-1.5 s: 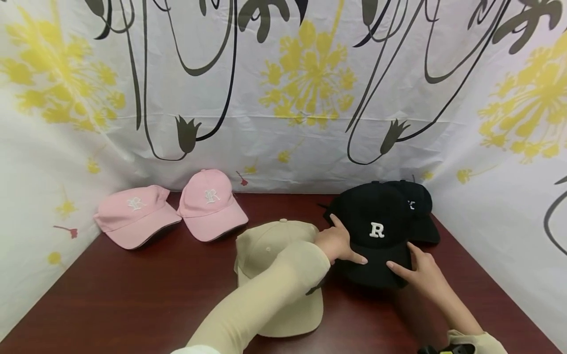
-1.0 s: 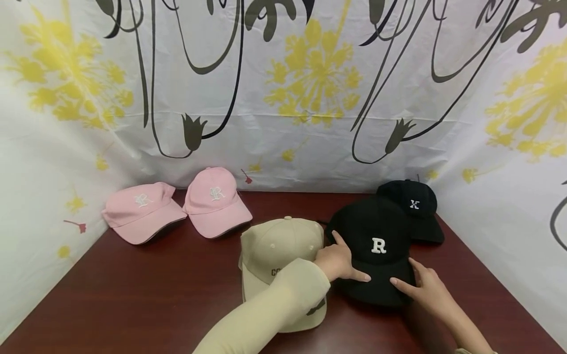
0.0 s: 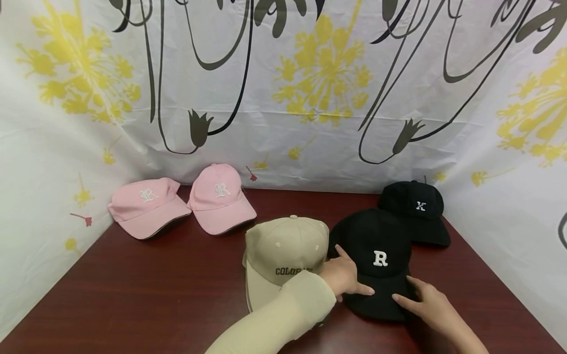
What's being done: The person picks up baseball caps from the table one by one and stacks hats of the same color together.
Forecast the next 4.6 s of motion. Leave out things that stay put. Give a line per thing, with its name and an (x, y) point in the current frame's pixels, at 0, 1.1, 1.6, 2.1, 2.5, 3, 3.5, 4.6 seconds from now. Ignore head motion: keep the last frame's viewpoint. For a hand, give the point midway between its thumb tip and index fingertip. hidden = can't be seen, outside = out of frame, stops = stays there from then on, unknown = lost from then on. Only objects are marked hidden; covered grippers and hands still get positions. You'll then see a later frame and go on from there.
left hand: (360, 267) (376, 240) (384, 233) (391, 228) (397, 225) (409, 224) (413, 222) (423, 221)
right hand: (404, 285) (421, 268) (428, 260) unknown

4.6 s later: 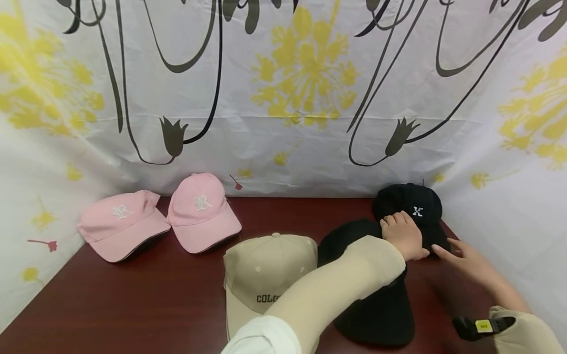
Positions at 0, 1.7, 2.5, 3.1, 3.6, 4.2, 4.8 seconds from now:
black cap with white X: (414, 211) (414, 211) (414, 211) (421, 199) (418, 190) (406, 196) (404, 203)
left hand: (420, 231) (413, 240) (414, 239) (412, 218) (401, 202) (387, 196) (385, 203)
right hand: (446, 242) (454, 240) (453, 231) (455, 215) (453, 207) unknown

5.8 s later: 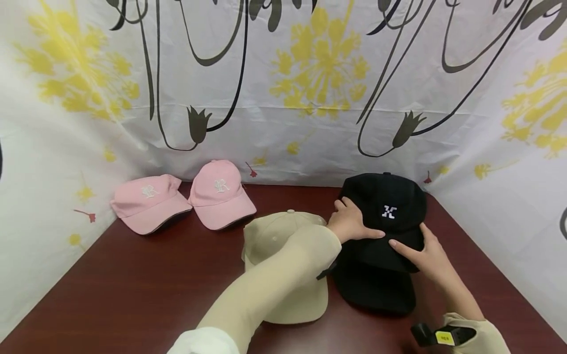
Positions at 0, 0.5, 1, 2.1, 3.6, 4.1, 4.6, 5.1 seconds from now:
black cap with white X: (385, 220) (377, 244) (376, 254) (376, 259) stops
left hand: (368, 213) (362, 236) (362, 249) (360, 253) (325, 215) (298, 206) (260, 203) (238, 205)
right hand: (410, 227) (405, 247) (398, 258) (404, 263) (379, 224) (339, 217) (309, 207) (281, 202)

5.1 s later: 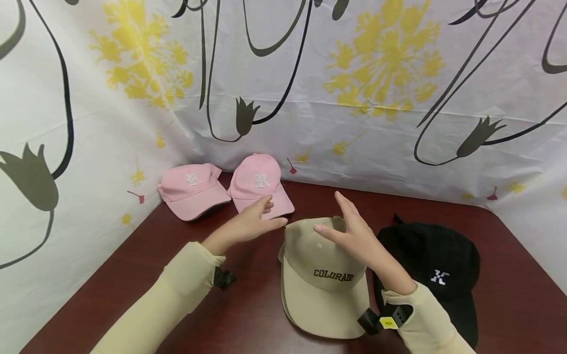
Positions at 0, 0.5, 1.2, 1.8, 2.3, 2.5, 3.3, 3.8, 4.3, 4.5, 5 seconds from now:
left hand: (283, 206) (264, 207) (245, 211) (242, 212) (233, 210) (232, 209) (232, 208) (238, 207) (245, 203) (250, 203) (250, 201)
right hand: (331, 208) (305, 201) (268, 203) (257, 203) (252, 199) (251, 199) (244, 199) (253, 198) (266, 195) (271, 195) (271, 197)

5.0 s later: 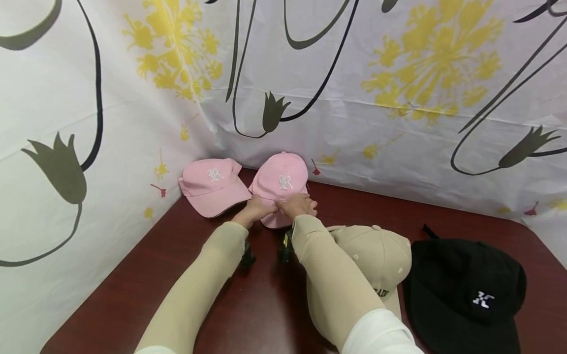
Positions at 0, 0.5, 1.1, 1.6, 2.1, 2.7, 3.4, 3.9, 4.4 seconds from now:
pink cap with rounded crown: (281, 188) (280, 189) (280, 189) (282, 189) (286, 188) (274, 188) (258, 203) (255, 227) (257, 246)
left hand: (273, 201) (272, 203) (272, 203) (271, 201) (273, 199) (258, 199) (237, 211) (233, 232) (236, 248)
right hand: (296, 198) (292, 199) (296, 197) (300, 198) (301, 191) (291, 190) (278, 211) (278, 235) (281, 255)

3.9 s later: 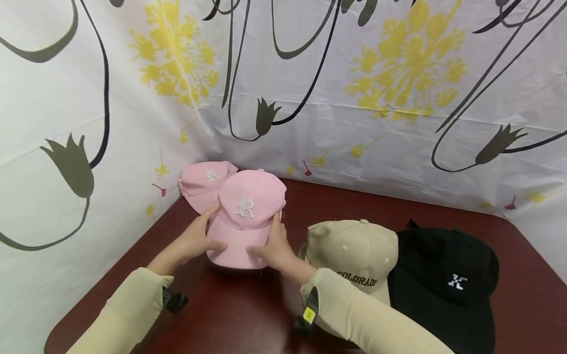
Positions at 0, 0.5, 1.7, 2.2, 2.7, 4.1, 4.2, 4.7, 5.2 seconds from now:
pink cap with rounded crown: (246, 217) (247, 234) (250, 250) (245, 252) stops
left hand: (227, 224) (230, 239) (230, 257) (230, 244) (231, 209) (206, 198) stops
right hand: (269, 226) (271, 245) (274, 255) (277, 228) (269, 189) (222, 169) (224, 169) (234, 176) (233, 186)

